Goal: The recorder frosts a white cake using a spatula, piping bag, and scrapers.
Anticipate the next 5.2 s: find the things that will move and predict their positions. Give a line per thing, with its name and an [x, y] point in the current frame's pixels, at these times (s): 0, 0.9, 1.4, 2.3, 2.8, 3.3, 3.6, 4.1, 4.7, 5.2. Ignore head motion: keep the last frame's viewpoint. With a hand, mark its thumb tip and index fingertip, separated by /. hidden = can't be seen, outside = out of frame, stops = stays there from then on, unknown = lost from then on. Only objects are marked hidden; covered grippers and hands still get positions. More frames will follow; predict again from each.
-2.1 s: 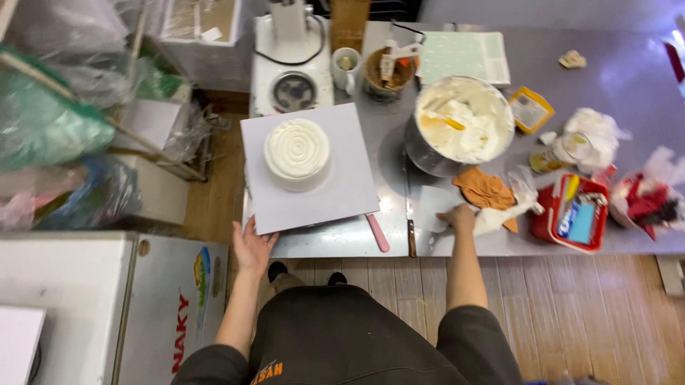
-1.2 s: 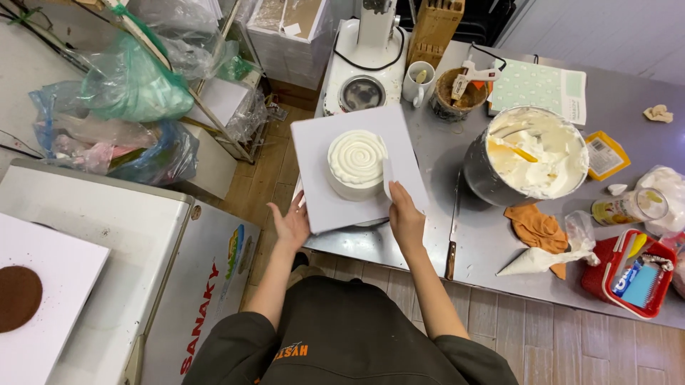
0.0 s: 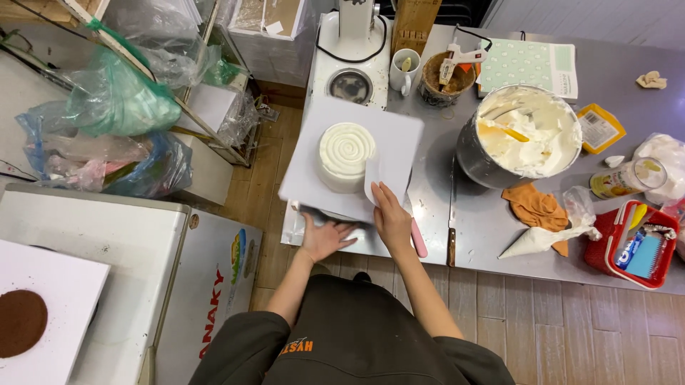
translucent white plastic scraper: [371, 180] [381, 175] [382, 167] [385, 159] [358, 148] [355, 136] [365, 147] [412, 126] [374, 177] [377, 183]
left hand: [300, 209]/[345, 213] [275, 213]/[315, 199] [252, 208]/[291, 185] [270, 205]/[313, 196] [253, 208]/[302, 194] [248, 206]/[296, 191] [257, 204]/[303, 195] [255, 202]/[300, 190] [264, 214]/[305, 200] [267, 207]/[306, 197]
right hand: [380, 206]/[375, 185] [388, 166]/[394, 155] [389, 156]/[394, 144] [392, 148]/[397, 134] [359, 135]/[363, 121] [358, 124]/[363, 108] [377, 128]/[385, 111] [432, 133]/[435, 114] [382, 203]/[376, 181] [384, 211]/[380, 188]

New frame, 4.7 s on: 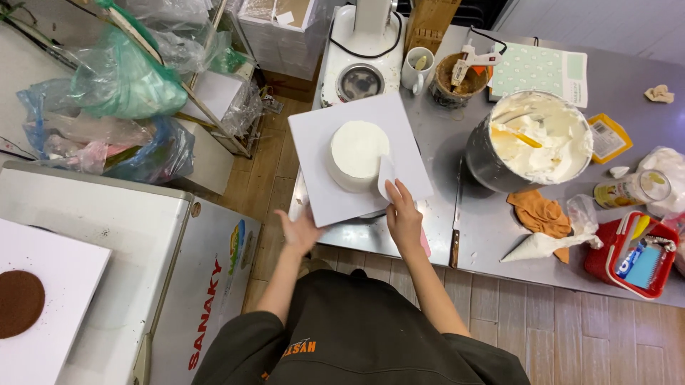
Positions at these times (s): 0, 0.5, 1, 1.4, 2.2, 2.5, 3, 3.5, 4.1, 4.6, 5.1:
translucent white plastic scraper: [386, 178] [389, 184] [381, 182] [383, 189] [381, 184] [378, 187] [394, 187] [417, 186] [411, 149] [402, 172] [411, 172]
left hand: [271, 209]/[312, 196] [275, 202]/[313, 193] [263, 202]/[300, 186] [273, 200]/[310, 193] [272, 204]/[314, 195] [309, 203]/[338, 194] [277, 213]/[313, 197] [286, 216]/[335, 203] [291, 214]/[338, 205] [255, 208]/[296, 184] [255, 209]/[294, 183]
right hand: [393, 204]/[389, 183] [395, 212]/[393, 189] [388, 211]/[384, 188] [387, 216]/[384, 193] [385, 212]/[383, 188] [383, 215]/[380, 191] [397, 213]/[395, 190] [433, 192]/[442, 178] [425, 149]/[429, 130] [411, 161]/[414, 152] [421, 161]/[424, 153]

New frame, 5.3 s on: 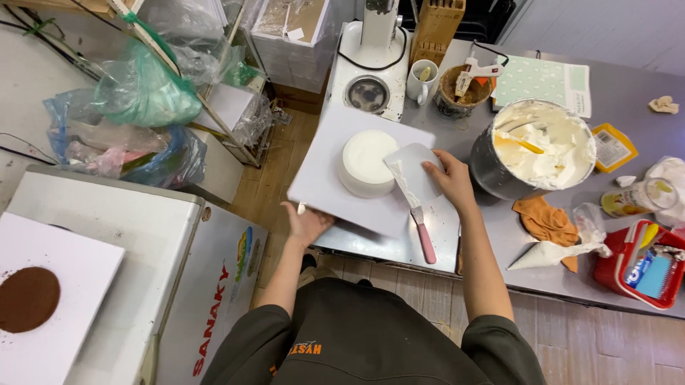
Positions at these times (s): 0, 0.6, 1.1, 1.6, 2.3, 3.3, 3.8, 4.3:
translucent white plastic scraper: [414, 174] [422, 159] [458, 175] [445, 218] [416, 166] [394, 184] [399, 191] [399, 186]
left hand: [279, 200]/[318, 197] [272, 208]/[315, 200] [270, 203]/[317, 197] [334, 206]/[341, 205] [286, 208]/[311, 200] [300, 206]/[338, 207] [306, 205]/[347, 200] [285, 208]/[324, 199]
right hand: [424, 163]/[427, 156] [433, 148]/[436, 141] [478, 174]/[473, 160] [456, 230]/[457, 221] [424, 187]/[428, 169] [400, 211]/[398, 189] [404, 218]/[403, 195] [405, 214]/[403, 191]

